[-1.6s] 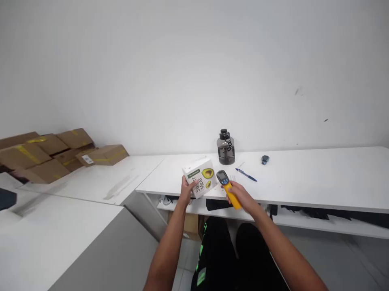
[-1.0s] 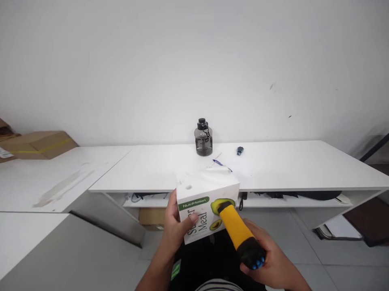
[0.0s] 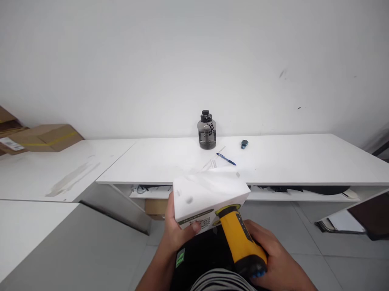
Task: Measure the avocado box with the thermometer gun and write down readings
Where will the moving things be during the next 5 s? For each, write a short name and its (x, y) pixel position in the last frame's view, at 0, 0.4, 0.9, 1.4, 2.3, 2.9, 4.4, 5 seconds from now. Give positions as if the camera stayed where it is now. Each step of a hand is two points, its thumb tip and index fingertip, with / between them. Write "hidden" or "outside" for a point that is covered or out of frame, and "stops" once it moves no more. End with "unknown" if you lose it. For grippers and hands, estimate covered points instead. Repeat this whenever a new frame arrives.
white avocado box: (210, 200) (208, 203) (210, 203) (181, 166) (179, 159) (179, 153) (180, 149) (180, 149)
yellow thermometer gun: (242, 242) (242, 248) (243, 250) (244, 207) (209, 176) (197, 166) (194, 164) (194, 164)
white sheet of paper: (231, 166) (231, 166) (231, 166) (231, 166) (231, 166) (231, 166) (230, 172) (229, 175)
left hand: (196, 221)/(183, 187) (193, 230)/(180, 192) (195, 234)/(181, 194) (183, 170)/(165, 165) (186, 167)/(165, 163) (186, 161)/(167, 159) (208, 167)/(199, 157) (222, 184)/(221, 174)
right hand: (245, 270)/(232, 233) (243, 276)/(230, 236) (246, 275)/(235, 246) (236, 214)/(237, 210) unknown

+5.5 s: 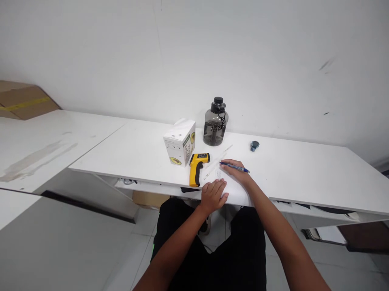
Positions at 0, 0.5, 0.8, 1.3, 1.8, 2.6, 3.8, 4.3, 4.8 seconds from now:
blue pen: (235, 167) (237, 166) (236, 166) (235, 166) (234, 165) (234, 166) (238, 164) (231, 165) (231, 158)
left hand: (226, 193)/(227, 182) (226, 193)/(227, 183) (226, 194)/(228, 183) (227, 193)/(227, 182) (227, 193)/(227, 183) (227, 193)/(227, 183) (225, 192)/(227, 182) (219, 187)/(215, 173) (196, 179)/(191, 167)
right hand: (223, 165)/(221, 162) (224, 168)/(223, 171) (224, 167)/(224, 171) (224, 168)/(224, 173) (223, 168)/(224, 173) (224, 167)/(224, 172) (235, 160)/(234, 152) (235, 157)/(235, 155) (237, 153)/(236, 152)

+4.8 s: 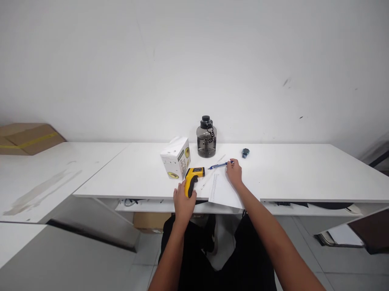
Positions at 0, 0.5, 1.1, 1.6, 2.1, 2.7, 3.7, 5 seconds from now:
white avocado box: (176, 158) (176, 158) (176, 158) (182, 170) (196, 200) (199, 205) (164, 167) (167, 164)
yellow thermometer gun: (192, 179) (199, 182) (236, 225) (232, 224) (224, 227) (227, 235) (228, 216) (217, 216)
left hand: (193, 190)/(188, 179) (185, 194)/(199, 190) (192, 190)/(183, 181) (184, 178)/(162, 165) (189, 225)/(165, 196) (191, 229)/(167, 198) (173, 176)/(147, 170) (175, 177)/(150, 173)
right hand: (229, 161)/(229, 160) (220, 160)/(222, 154) (226, 232)/(227, 217) (222, 233)/(225, 230) (220, 240)/(222, 234) (222, 247)/(223, 242) (220, 225)/(222, 219) (214, 233)/(216, 213)

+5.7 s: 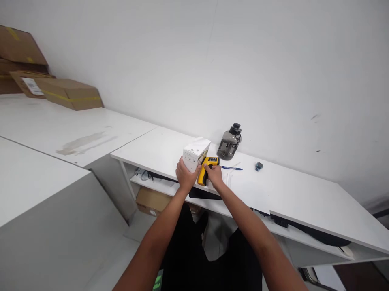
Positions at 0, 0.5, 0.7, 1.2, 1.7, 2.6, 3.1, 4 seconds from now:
blue pen: (231, 168) (231, 168) (231, 168) (232, 164) (249, 174) stops
left hand: (199, 166)/(181, 157) (199, 166)/(180, 157) (197, 165)/(179, 157) (198, 167)/(181, 156) (233, 194)/(234, 186) stops
right hand: (206, 164)/(211, 166) (206, 165)/(211, 167) (207, 165)/(210, 167) (238, 168)/(237, 168) (241, 167)/(236, 171) (235, 170)/(237, 176) stops

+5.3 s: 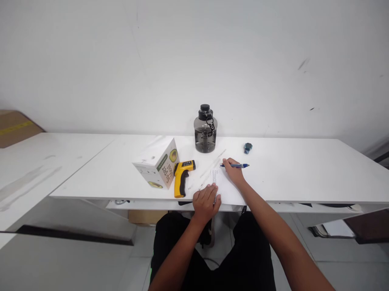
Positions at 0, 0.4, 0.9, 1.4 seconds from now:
blue pen: (236, 166) (237, 165) (231, 165) (222, 173)
right hand: (224, 159)/(225, 167) (228, 156)/(224, 162) (227, 159)/(226, 155) (220, 166)/(214, 161)

